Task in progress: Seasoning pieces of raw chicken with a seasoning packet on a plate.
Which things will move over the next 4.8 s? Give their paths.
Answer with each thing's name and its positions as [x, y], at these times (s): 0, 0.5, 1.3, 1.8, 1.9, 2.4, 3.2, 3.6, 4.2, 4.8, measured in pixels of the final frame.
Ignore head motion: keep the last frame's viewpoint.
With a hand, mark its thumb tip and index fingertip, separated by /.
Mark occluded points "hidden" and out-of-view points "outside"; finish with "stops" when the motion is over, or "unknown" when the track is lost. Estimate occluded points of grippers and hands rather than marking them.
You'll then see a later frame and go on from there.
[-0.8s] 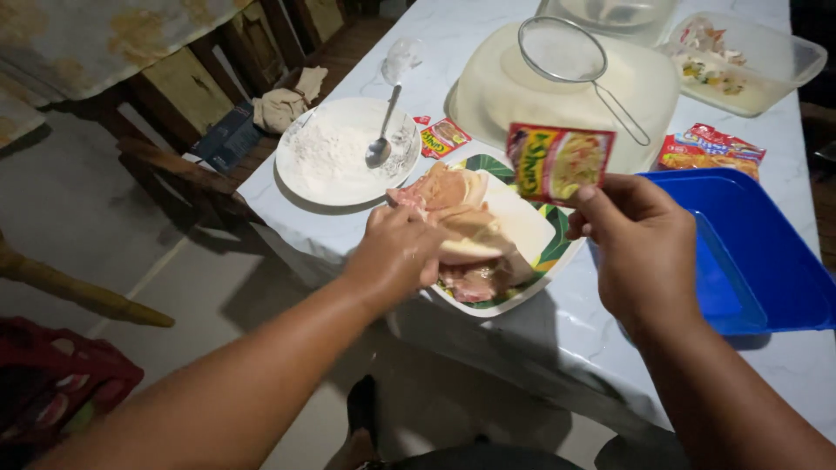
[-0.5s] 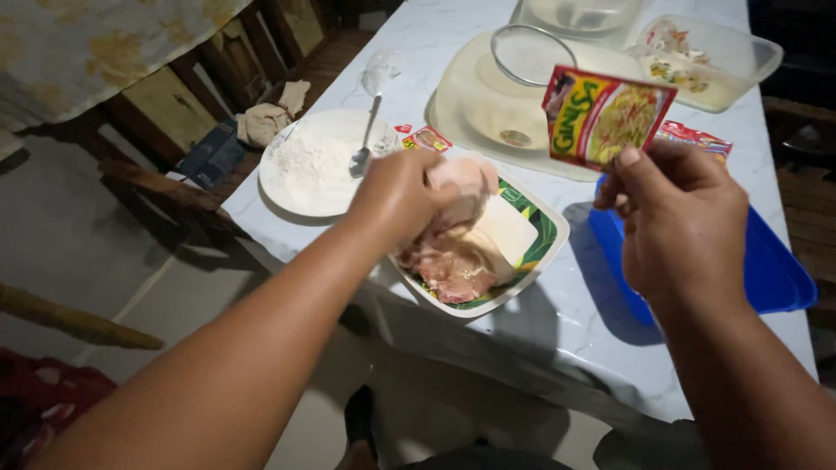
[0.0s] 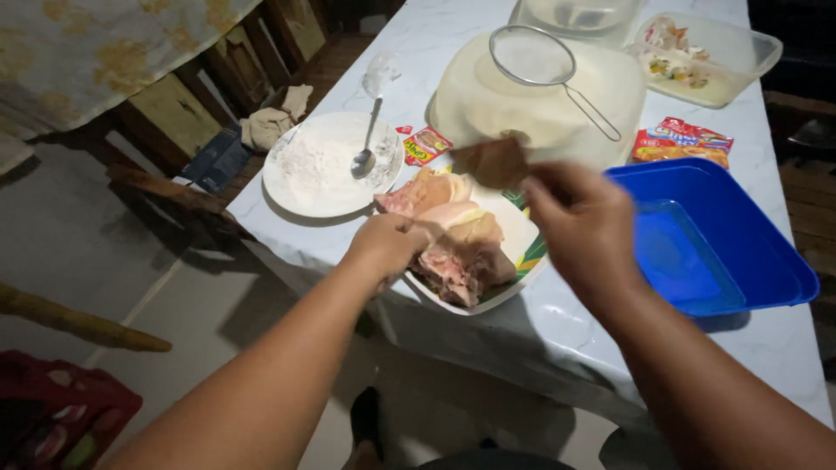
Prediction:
red Ginisa seasoning packet: [491, 162] [445, 185] [522, 197] [502, 196] [478, 223] [496, 203] [499, 212] [547, 114] [489, 221] [456, 195]
raw chicken piece with pale skin: [460, 245] [453, 252] [466, 246] [460, 249] [460, 259] [467, 255] [467, 256] [425, 200] [449, 239] [450, 242]
left hand: [428, 238]/[417, 242] [414, 239]/[405, 260] [439, 254]/[414, 253] [430, 239]/[428, 246] [429, 243]/[429, 250] [432, 264]/[425, 257] [466, 255]/[455, 258] [427, 157]/[425, 165] [420, 244]/[419, 231] [407, 263]/[398, 247]
right hand: [536, 175]/[542, 165] [493, 194]/[492, 168] [552, 222]/[560, 208] [535, 227]/[539, 212] [529, 233]/[533, 217] [528, 238]/[533, 221] [544, 218]/[547, 214] [577, 143]/[581, 134] [537, 218]/[538, 207] [485, 217]/[488, 204]

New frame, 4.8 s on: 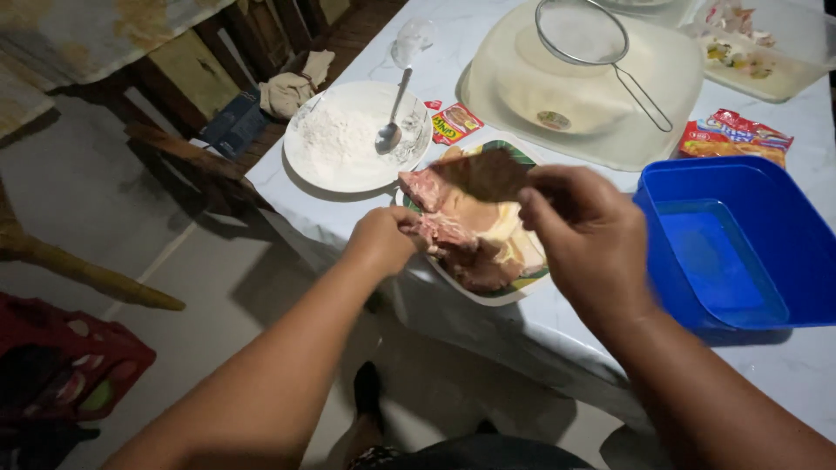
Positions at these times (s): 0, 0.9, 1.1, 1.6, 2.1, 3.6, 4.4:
red Ginisa seasoning packet: [486, 174] [494, 115] [519, 123] [500, 158] [473, 157] [490, 151] [531, 203]
raw chicken piece with pale skin: [470, 225] [474, 214] [475, 218] [477, 219] [477, 224] [492, 236] [490, 227]
left hand: [424, 243]/[415, 226] [433, 237]/[424, 231] [434, 239]/[424, 233] [440, 256]/[426, 245] [441, 249]/[426, 241] [414, 229]/[414, 226] [450, 235]/[449, 231]
right hand: [517, 199]/[520, 186] [532, 138]/[532, 129] [551, 156]/[552, 149] [534, 164]/[531, 156] [500, 161]/[508, 160] [498, 158]/[512, 157] [529, 213]/[552, 212]

